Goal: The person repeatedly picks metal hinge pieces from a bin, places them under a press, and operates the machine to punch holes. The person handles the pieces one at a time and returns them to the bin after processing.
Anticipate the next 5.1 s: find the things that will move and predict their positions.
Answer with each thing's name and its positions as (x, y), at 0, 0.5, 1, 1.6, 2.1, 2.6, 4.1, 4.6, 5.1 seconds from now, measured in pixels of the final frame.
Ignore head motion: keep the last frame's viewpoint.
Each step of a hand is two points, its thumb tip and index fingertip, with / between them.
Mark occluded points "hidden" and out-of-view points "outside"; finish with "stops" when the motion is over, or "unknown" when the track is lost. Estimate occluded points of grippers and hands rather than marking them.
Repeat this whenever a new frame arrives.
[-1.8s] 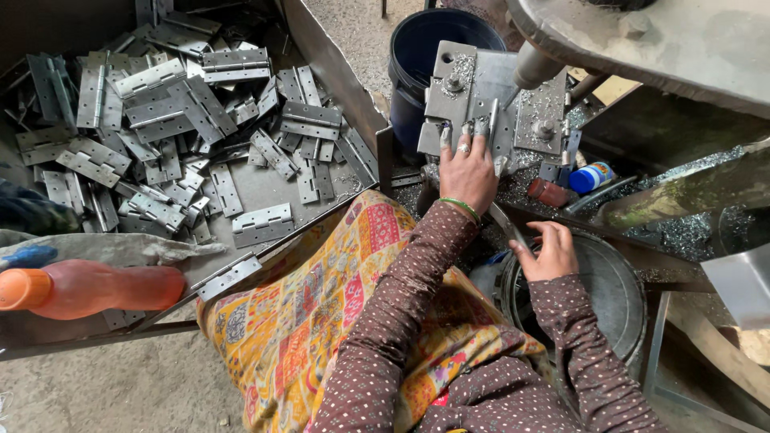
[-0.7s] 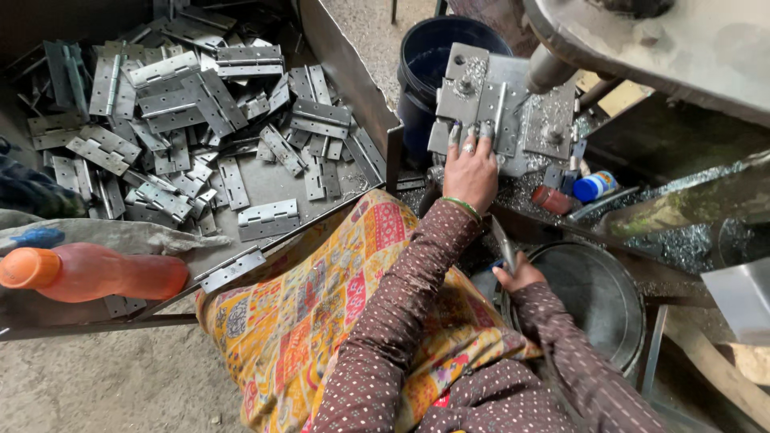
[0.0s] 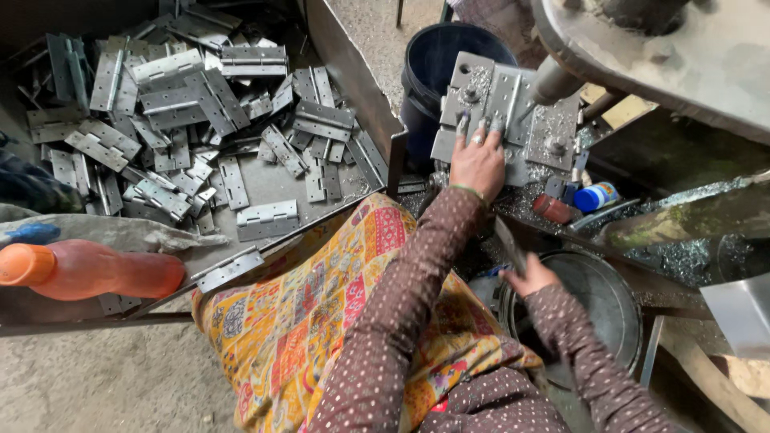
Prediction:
drill press feed lever: (509, 243) (501, 253) (529, 234) (539, 241) (538, 243) (527, 241) (509, 242) (500, 255) (500, 254)
steel butt hinge: (511, 103) (514, 91) (515, 81) (515, 81) (515, 81) (515, 81) (515, 81) (515, 81) hidden
steel butt hinge: (324, 120) (324, 120) (324, 120) (324, 120) (343, 117) (329, 136) (505, 144) (505, 136) (505, 121)
left hand: (497, 156)/(495, 151) (496, 156)/(493, 154) (334, 142)/(328, 125) (338, 147)/(325, 129) (338, 106)/(348, 90) (310, 147)/(314, 132) (515, 172)/(493, 155) (506, 169)/(492, 158) (495, 158)/(491, 150)
right hand: (495, 272)/(515, 262) (490, 270)/(509, 264) (525, 263)/(542, 260) (532, 268)/(549, 268) (531, 269)/(546, 270) (519, 268)/(537, 266) (503, 268)/(527, 259) (490, 266)/(513, 252) (499, 266)/(520, 256)

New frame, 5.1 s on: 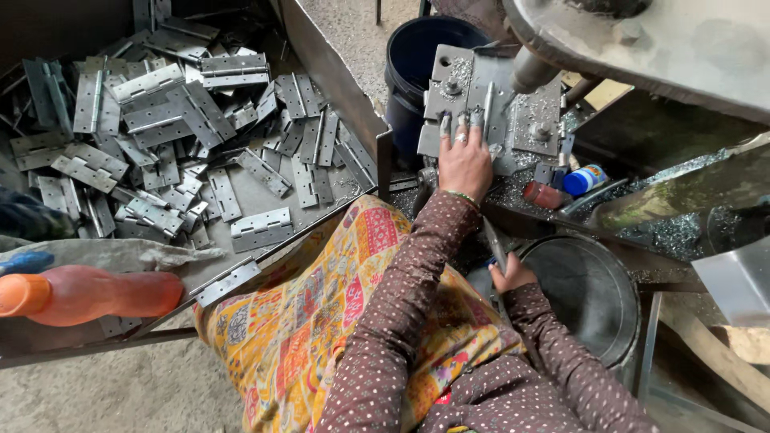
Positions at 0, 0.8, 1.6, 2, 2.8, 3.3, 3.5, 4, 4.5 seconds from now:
drill press feed lever: (494, 243) (498, 242) (505, 230) (505, 231) (502, 228) (504, 230) (497, 239) (503, 229) (500, 234)
steel butt hinge: (487, 113) (493, 99) (489, 102) (500, 179) (468, 127) (490, 127) stops
left hand: (481, 150)/(476, 143) (482, 145)/(481, 136) (486, 156)/(481, 155) (493, 199)/(492, 187) (469, 150)/(457, 128) (484, 163)/(477, 147) stops
right hand: (494, 255)/(514, 244) (486, 261)/(513, 243) (501, 252)/(522, 240) (509, 243)/(529, 227) (509, 244)/(523, 234) (508, 249)/(524, 236) (490, 263)/(514, 251) stops

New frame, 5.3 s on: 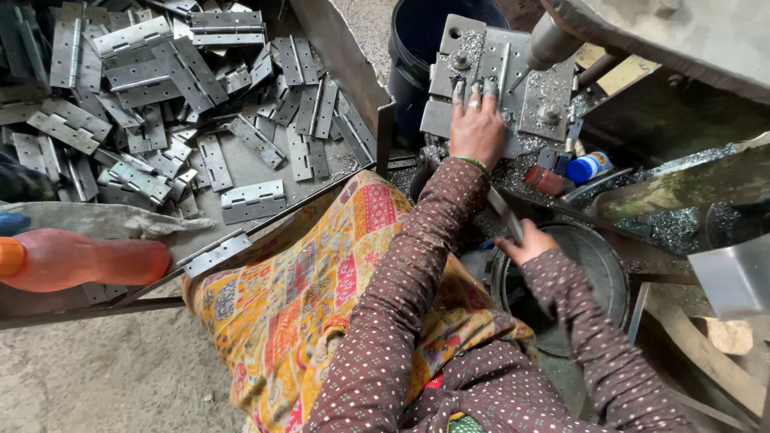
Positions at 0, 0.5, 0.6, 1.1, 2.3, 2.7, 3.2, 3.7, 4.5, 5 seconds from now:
drill press feed lever: (505, 214) (505, 214) (505, 214) (500, 219) (519, 210) (505, 214) (500, 211) (491, 225) stops
steel butt hinge: (503, 75) (504, 69) (505, 60) (507, 48) (507, 48) (507, 48) (507, 48) (507, 48) hidden hidden
steel butt hinge: (316, 108) (316, 108) (316, 108) (316, 108) (312, 120) (420, 122) (499, 123) (497, 107) (497, 92) (506, 76)
left hand: (493, 121)/(489, 114) (492, 122)/(487, 115) (494, 112)/(489, 106) (464, 137)/(464, 117) (303, 137)/(292, 113) (393, 155)/(380, 122) (499, 166)/(483, 143) (482, 154)/(480, 137) (483, 140)/(480, 127) (488, 123)/(487, 111)
right hand: (484, 246)/(507, 238) (487, 246)/(512, 234) (489, 245)/(514, 236) (486, 244)/(504, 232) (513, 237)/(528, 232) (500, 239)/(522, 236) (493, 238)/(517, 230) (483, 242)/(499, 237) (487, 243)/(513, 231) (490, 240)/(513, 229)

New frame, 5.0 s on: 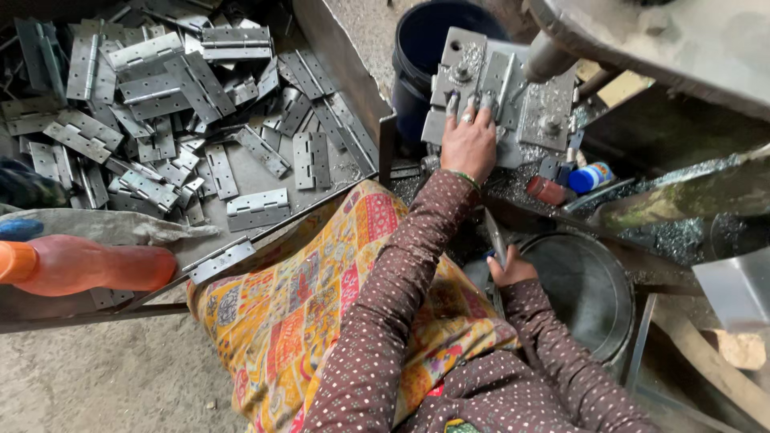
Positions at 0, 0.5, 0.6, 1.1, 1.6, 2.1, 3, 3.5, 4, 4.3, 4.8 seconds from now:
drill press feed lever: (494, 236) (493, 238) (493, 237) (503, 222) (504, 220) (502, 221) (505, 221) (505, 227) (497, 236) (507, 226) (516, 230)
steel butt hinge: (504, 89) (506, 67) (506, 67) (496, 153) (472, 128) (495, 128) (496, 103) (496, 102) (504, 86) (505, 70) (513, 57)
left hand: (487, 135)/(486, 123) (488, 112)/(487, 109) (486, 114)/(484, 114) (489, 187)/(487, 172) (506, 147)/(505, 137) (501, 158)/(484, 138) (488, 137)/(482, 127) (488, 149)/(485, 143) (490, 141)/(487, 134) (496, 121)/(492, 116) (418, 138)/(409, 120)
right hand: (490, 251)/(514, 241) (485, 254)/(511, 238) (482, 254)/(510, 236) (520, 234)/(537, 220) (516, 235)/(533, 222) (514, 240)/(529, 227) (489, 256)/(514, 246) (487, 258)/(512, 246) (490, 253)/(511, 245) (489, 253)/(512, 247) (504, 250)/(520, 247)

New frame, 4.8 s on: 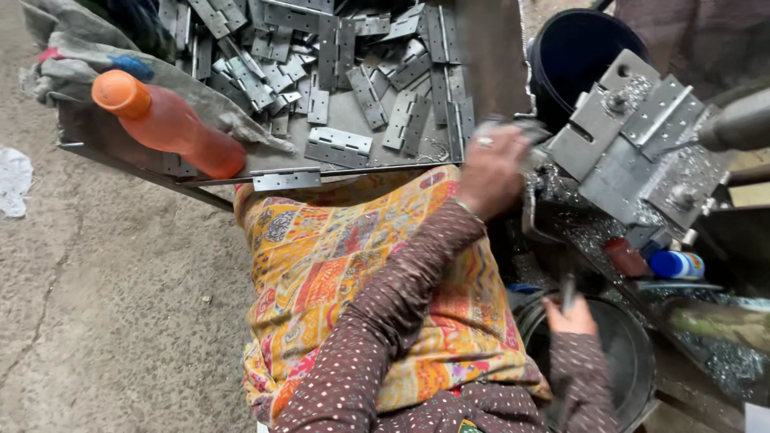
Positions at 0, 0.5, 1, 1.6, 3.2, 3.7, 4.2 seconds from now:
drill press feed lever: (567, 283) (584, 273) (582, 273) (565, 270) hidden (569, 266) (564, 266)
steel butt hinge: (405, 121) (414, 101) (393, 142) (581, 171) (604, 120) (646, 155) (637, 161)
left hand: (528, 155)/(528, 132) (427, 89)/(426, 76) (401, 139)/(401, 121) (561, 220)/(579, 204) (624, 171)/(615, 166) (608, 188)/(605, 178) (599, 187)/(595, 177)
right hand: (545, 297)/(561, 300) (569, 297)/(575, 308) (566, 297)/(573, 306) (550, 291)/(564, 302) unknown

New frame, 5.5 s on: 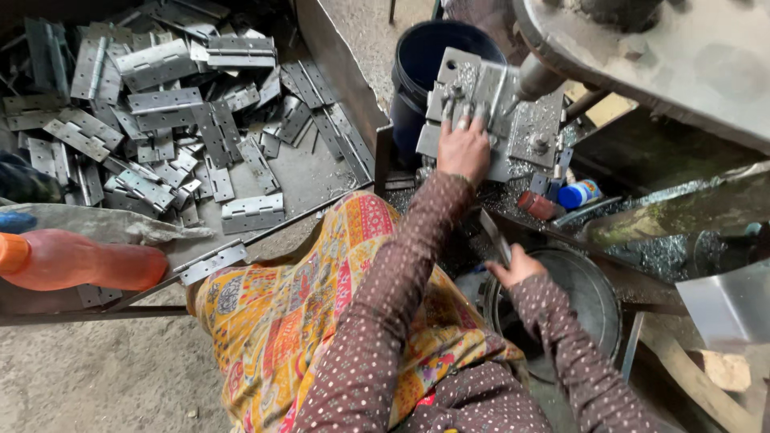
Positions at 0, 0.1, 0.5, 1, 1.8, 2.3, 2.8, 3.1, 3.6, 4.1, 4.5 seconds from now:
drill press feed lever: (494, 236) (495, 236) (487, 247) (497, 239) (493, 233) (492, 238) (494, 235) (484, 249) (492, 241) (496, 233) (492, 240)
steel butt hinge: (496, 96) (496, 90) (496, 88) (493, 177) (471, 149) (487, 136) (488, 127) (489, 118) (495, 106) (496, 95) (504, 80)
left hand: (480, 140)/(478, 135) (481, 132)/(480, 130) (482, 131)/(480, 128) (487, 200)/(487, 187) (480, 181)/(455, 151) (492, 167)/(475, 154) (478, 158)/(473, 154) (481, 151)/(475, 143) (487, 147)/(484, 139) (482, 140)/(479, 139) (486, 156)/(485, 150)
right hand: (479, 269)/(502, 264) (479, 269)/(502, 264) (479, 268)/(500, 257) (502, 249)/(522, 236) (499, 251)/(516, 241) (490, 260)/(507, 248) (477, 268)/(499, 261) (475, 264)/(494, 254) (481, 266)/(504, 258) (481, 270)/(505, 258) (475, 267)/(494, 260)

